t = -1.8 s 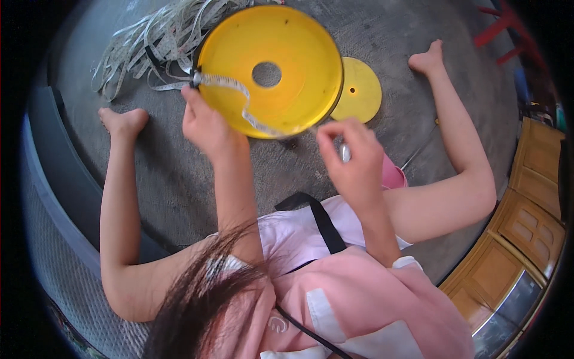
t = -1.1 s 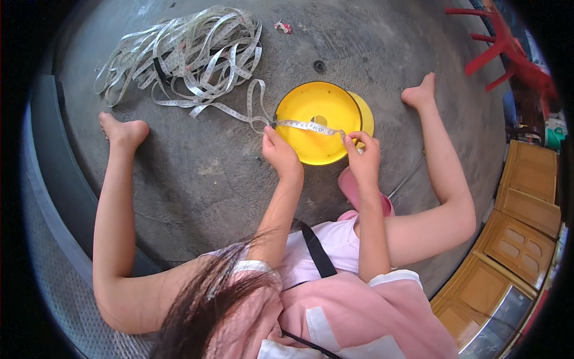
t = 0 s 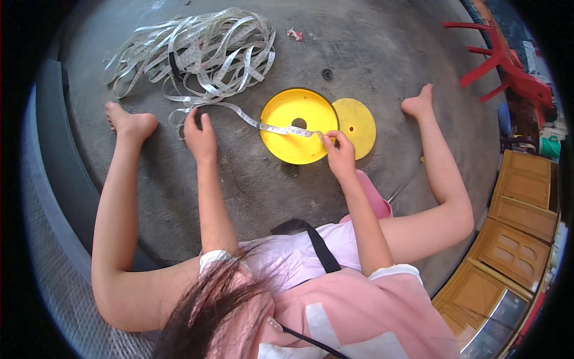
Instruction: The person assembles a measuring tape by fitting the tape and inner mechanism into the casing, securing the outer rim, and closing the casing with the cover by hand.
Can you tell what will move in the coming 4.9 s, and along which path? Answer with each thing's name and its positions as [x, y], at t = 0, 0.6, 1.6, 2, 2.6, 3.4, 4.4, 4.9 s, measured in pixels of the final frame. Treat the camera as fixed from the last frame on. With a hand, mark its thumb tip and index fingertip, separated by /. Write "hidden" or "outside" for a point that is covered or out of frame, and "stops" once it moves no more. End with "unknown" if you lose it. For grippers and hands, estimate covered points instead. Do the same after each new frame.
yellow tape casing with black rim: [299, 126] [276, 121] [273, 118] [273, 118] [273, 118] [276, 122] [262, 123] [263, 125]
black plastic spindle hub: [291, 168] [291, 168] [291, 168] [296, 159] [275, 119] [330, 101] [284, 117] [262, 125]
left hand: [204, 114]/[196, 108] [244, 133]/[236, 126] [272, 129]/[274, 130] [251, 123]/[255, 125] [248, 124]/[250, 123] [246, 130]/[236, 128] [217, 132]/[211, 125] [217, 131]/[211, 121]
right hand: [322, 138]/[325, 136] [297, 131]/[300, 130] [301, 146]/[306, 133] [296, 168]/[297, 154] [278, 125]/[284, 111] [320, 102]/[336, 93] [286, 120]/[281, 108] [268, 117]/[264, 102]

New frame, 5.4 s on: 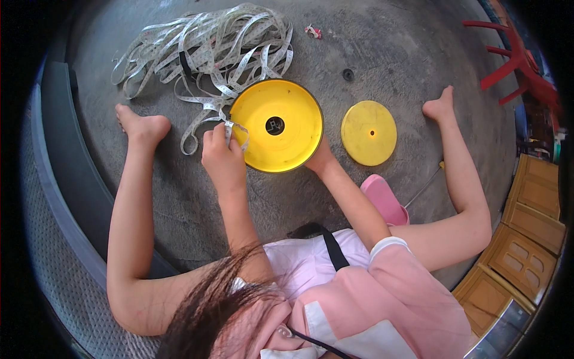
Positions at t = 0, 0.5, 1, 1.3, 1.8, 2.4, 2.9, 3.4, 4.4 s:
yellow tape casing with black rim: [276, 125] [281, 126] [282, 122] [279, 127] [292, 123] stops
white measuring tape: [212, 50] [214, 53] [216, 50] [215, 57] [220, 52] [218, 51] [215, 58] [224, 59] [223, 67]
black plastic spindle hub: [274, 126] [280, 126] [281, 123] [278, 128] [291, 123] [292, 122] [289, 124] [295, 124] [295, 125]
left hand: [231, 134]/[228, 122] [237, 131]/[233, 119] [235, 129]/[232, 118] [237, 131]/[235, 120] [253, 128]/[251, 119] [259, 123]/[250, 118] [271, 121]/[270, 117] [282, 124]/[286, 120] [282, 124]/[284, 121]
right hand: [292, 132]/[290, 112] [323, 118]/[300, 111] [325, 115]/[299, 109] [319, 115]/[298, 110] [315, 112]/[311, 113] [304, 125]/[305, 107] [294, 131]/[295, 118] [295, 129]/[298, 119] [301, 123]/[300, 121]

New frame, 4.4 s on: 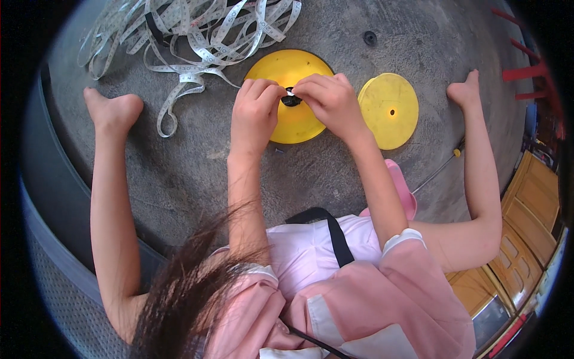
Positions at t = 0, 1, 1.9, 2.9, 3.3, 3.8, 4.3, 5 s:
white measuring tape: [196, 29] [196, 35] [191, 41] [202, 50] [205, 53] [204, 55] [200, 57] [202, 62]
left hand: [276, 95]/[279, 93] [282, 95]/[284, 91] [296, 105]/[287, 91] [290, 103]/[286, 96] [283, 100]/[285, 93] [279, 103]/[286, 95] [282, 104]/[286, 96] [284, 100]/[287, 92]

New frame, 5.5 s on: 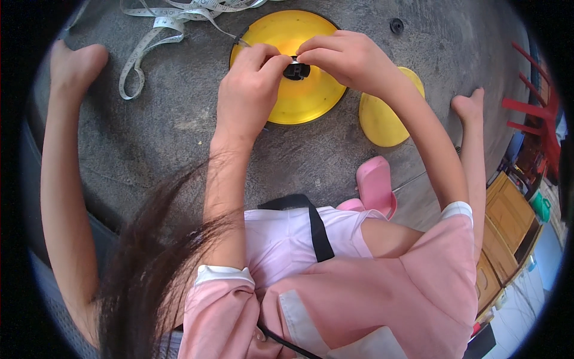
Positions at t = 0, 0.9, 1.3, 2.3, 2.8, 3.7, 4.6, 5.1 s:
white measuring tape: [187, 9] [185, 2] outside outside outside outside outside outside
left hand: [279, 68]/[286, 60] [276, 71]/[279, 58] [275, 60]/[278, 51] [269, 61]/[272, 57] [275, 67]/[278, 55] [288, 74]/[288, 53] [277, 58]/[277, 53] [275, 58]/[275, 55]
right hand: [322, 63]/[306, 58] [304, 56]/[305, 52] [303, 58]/[304, 52] [293, 57]/[291, 54] [298, 56]/[297, 50] [304, 62]/[302, 54] [298, 57]/[291, 46] [299, 53]/[299, 48]

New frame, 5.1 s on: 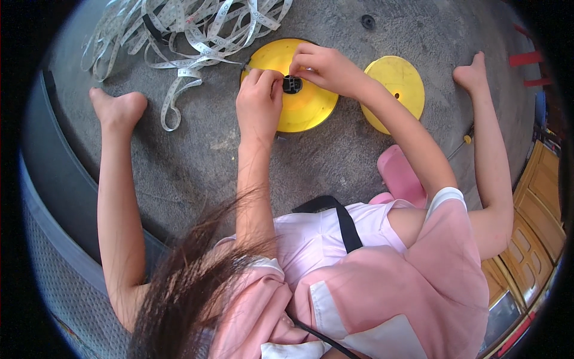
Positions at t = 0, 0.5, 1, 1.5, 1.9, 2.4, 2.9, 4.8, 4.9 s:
white measuring tape: [190, 27] [190, 29] [190, 30] [192, 30] [191, 30] [191, 32] [190, 34] [189, 9] [189, 9]
right hand: [297, 73]/[295, 69] [298, 73]/[296, 68] [297, 75]/[292, 70] [299, 75]/[295, 71] [300, 75]/[296, 71] [294, 68]/[293, 64] [294, 74]/[289, 69] [372, 104]/[402, 72] [370, 106]/[401, 73]

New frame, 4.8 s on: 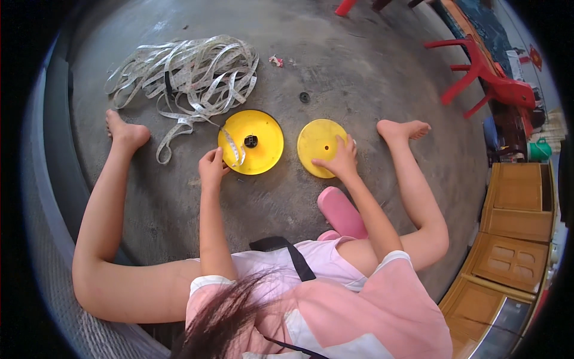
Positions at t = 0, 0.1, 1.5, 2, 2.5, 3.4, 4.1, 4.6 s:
yellow tape casing with black rim: [251, 142] [251, 142] [247, 143] [231, 151] [242, 145] [242, 145] [242, 145] [256, 144]
white measuring tape: [193, 76] [193, 76] [193, 76] [193, 76] [192, 87] [191, 91] stops
flat yellow disc cover: [323, 148] [324, 148] [288, 136] [256, 139] [273, 143] [274, 142] [277, 141] [310, 133]
left hand: [218, 145]/[221, 148] [220, 145]/[223, 150] [242, 168]/[232, 161] [236, 161]/[230, 156] [220, 132]/[217, 122] [206, 124]/[203, 122] [199, 124]/[191, 125] [230, 140]/[225, 137]
right hand: [314, 163]/[337, 135] [312, 163]/[335, 135] [279, 176]/[297, 136] [253, 176]/[269, 137] [264, 180]/[284, 144] [260, 172]/[284, 143] [261, 171]/[286, 142] [289, 157]/[320, 135]

